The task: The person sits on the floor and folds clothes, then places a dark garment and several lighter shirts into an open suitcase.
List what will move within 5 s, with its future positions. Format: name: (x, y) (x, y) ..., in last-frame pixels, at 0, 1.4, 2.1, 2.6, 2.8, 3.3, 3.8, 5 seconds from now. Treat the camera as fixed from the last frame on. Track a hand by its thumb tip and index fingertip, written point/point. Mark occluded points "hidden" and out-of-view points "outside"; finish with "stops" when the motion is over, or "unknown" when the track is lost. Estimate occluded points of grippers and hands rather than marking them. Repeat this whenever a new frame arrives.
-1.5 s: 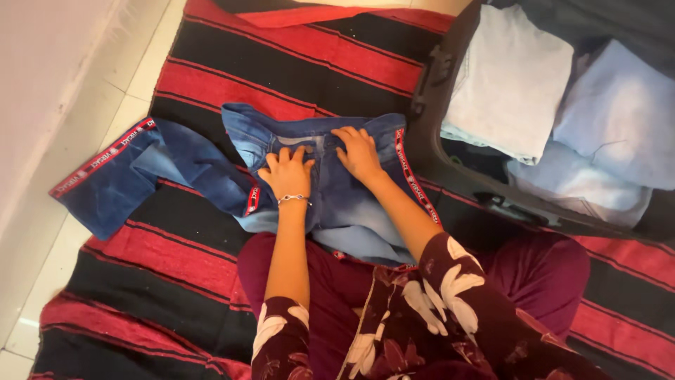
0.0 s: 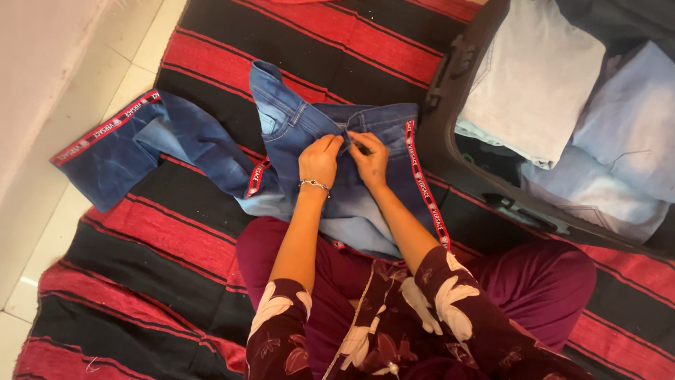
blue jeans with red side stripes: (340, 201) (352, 204) (341, 203) (346, 208) (356, 220) (356, 227) (358, 226) (336, 197)
left hand: (334, 147)/(339, 137) (339, 143)/(335, 140) (327, 142)/(322, 134) (328, 201)/(327, 183) (339, 214)/(336, 194) (341, 216)/(335, 197) (342, 215)/(334, 201) (342, 215)/(338, 203)
right hand: (351, 145)/(351, 133) (343, 148)/(345, 141) (339, 150)/(344, 133) (327, 170)/(344, 157) (336, 175)/(344, 155) (343, 184)/(339, 180) (334, 191)/(335, 186) (327, 155)/(332, 146)

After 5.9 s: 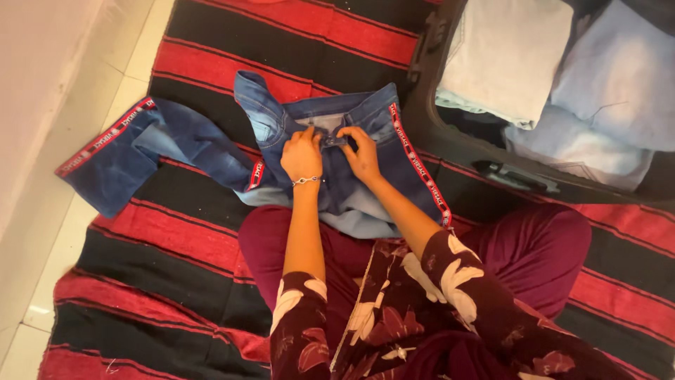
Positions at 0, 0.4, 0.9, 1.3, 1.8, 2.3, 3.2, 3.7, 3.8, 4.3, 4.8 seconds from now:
blue jeans with red side stripes: (335, 192) (339, 192) (352, 193) (319, 166) (320, 164) (317, 165) stops
left hand: (316, 137)/(312, 129) (322, 135)/(320, 131) (338, 161)/(339, 155) (355, 177)/(359, 169) (357, 179)/(362, 169) (356, 178)/(359, 170) (355, 177)/(357, 170) (348, 170)/(348, 168) (347, 170)/(348, 167) (347, 170)/(349, 167) (351, 173)/(351, 169)
right hand: (340, 144)/(341, 135) (343, 144)/(343, 135) (358, 168)/(359, 157) (366, 178)/(382, 152) (368, 180)/(376, 164) (371, 175)/(371, 166) (366, 177)/(368, 170) (362, 180)/(366, 174) (362, 180)/(366, 173) (364, 177)/(367, 172) (367, 173)/(365, 169)

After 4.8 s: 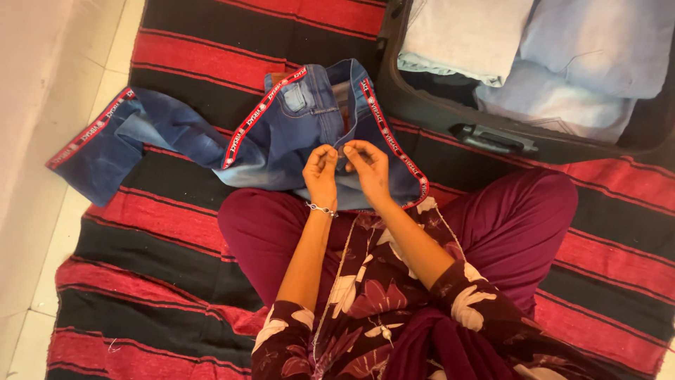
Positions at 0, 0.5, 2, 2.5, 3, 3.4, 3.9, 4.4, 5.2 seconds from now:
blue jeans with red side stripes: (291, 146) (292, 148) (313, 165) (331, 170) outside (253, 13) (255, 19) (259, 14) (254, 57)
left hand: (333, 152)/(333, 148) (336, 151)/(339, 152) (218, 190)/(205, 184) (181, 217)/(164, 214) outside (243, 148)/(230, 140) (276, 150)/(280, 126) (284, 162)/(274, 152) (307, 277)/(298, 251)
right hand: (347, 150)/(345, 147) (344, 158)/(349, 146) (343, 101)/(372, 66) (383, 83)/(391, 79) outside (312, 155)/(321, 139) (310, 160)/(316, 137) (334, 138)/(321, 148) (315, 200)/(297, 201)

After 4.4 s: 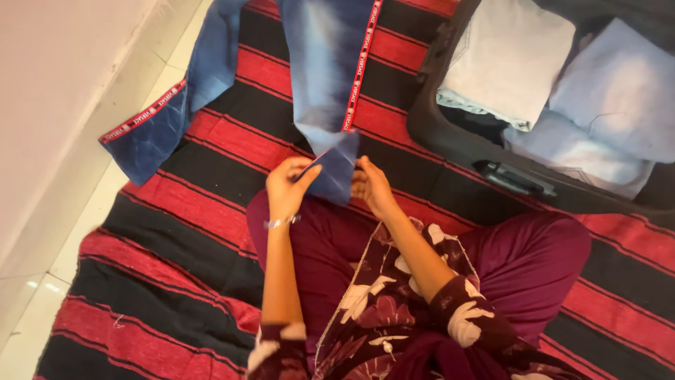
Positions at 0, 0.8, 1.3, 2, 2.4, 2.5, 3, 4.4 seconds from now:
blue jeans with red side stripes: (322, 42) (317, 77) (312, 76) (321, 79) (324, 71) (322, 69) (321, 67) (308, 75)
left hand: (318, 173)/(310, 163) (331, 280)/(327, 254) (255, 266)/(249, 256) (138, 154)/(121, 177) (116, 143)/(108, 151) (90, 153)/(81, 160) (127, 208)/(119, 209) (341, 181)/(339, 178)
right hand: (367, 159)/(352, 166) (344, 212)/(325, 210) (320, 252)/(320, 243) (367, 219)/(370, 228) (366, 220)/(368, 226) (366, 219)/(368, 225) (367, 219)/(368, 221) outside

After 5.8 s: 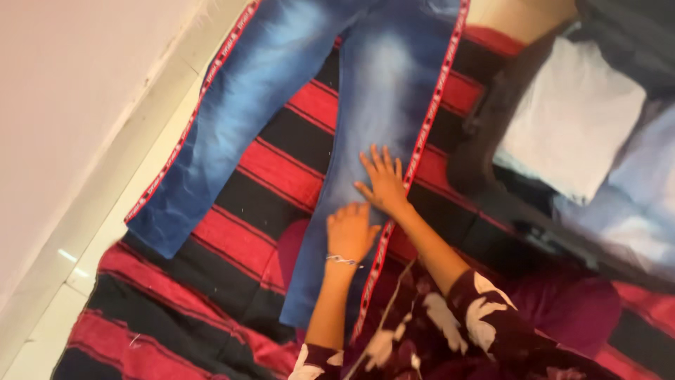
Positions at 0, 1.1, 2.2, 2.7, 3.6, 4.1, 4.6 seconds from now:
blue jeans with red side stripes: (369, 90) (369, 90) (372, 98) (377, 105) (367, 106) (363, 97) (365, 96)
left hand: (375, 228)/(362, 206) (189, 249)/(178, 242) (145, 206)/(130, 216) (135, 201)/(136, 201) (132, 233)/(98, 211) (167, 257)/(111, 246) (299, 303)/(278, 291)
right hand: (356, 182)/(365, 154) (369, 226)/(365, 218) (371, 226)/(368, 219) (371, 227)/(369, 221) (371, 228)/(369, 221) (370, 228)/(368, 221) (376, 223)/(368, 218)

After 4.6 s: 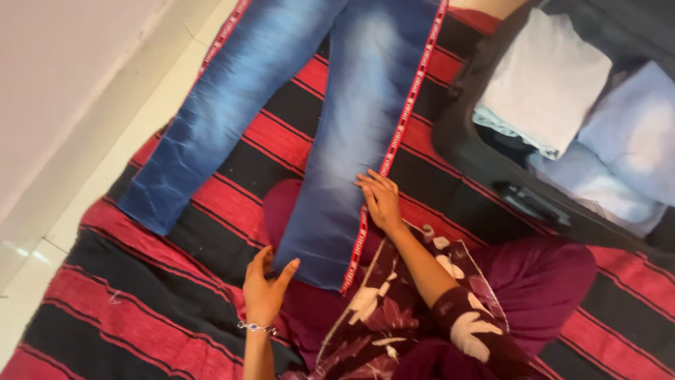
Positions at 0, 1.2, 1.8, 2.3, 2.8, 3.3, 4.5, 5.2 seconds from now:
blue jeans with red side stripes: (356, 69) (353, 84) stops
left hand: (288, 260)/(269, 249) (288, 276)/(300, 258) (298, 286)/(312, 267) (317, 292)/(308, 268) (352, 194)/(332, 162) (388, 183)/(382, 142) (394, 201)/(384, 159) (376, 205)/(375, 178)
right hand: (364, 187)/(357, 184) (368, 231)/(350, 217) (366, 267)/(347, 253) (379, 278)/(354, 269) (362, 159)/(372, 128) (372, 38)/(388, 18) outside (373, 187)/(370, 169)

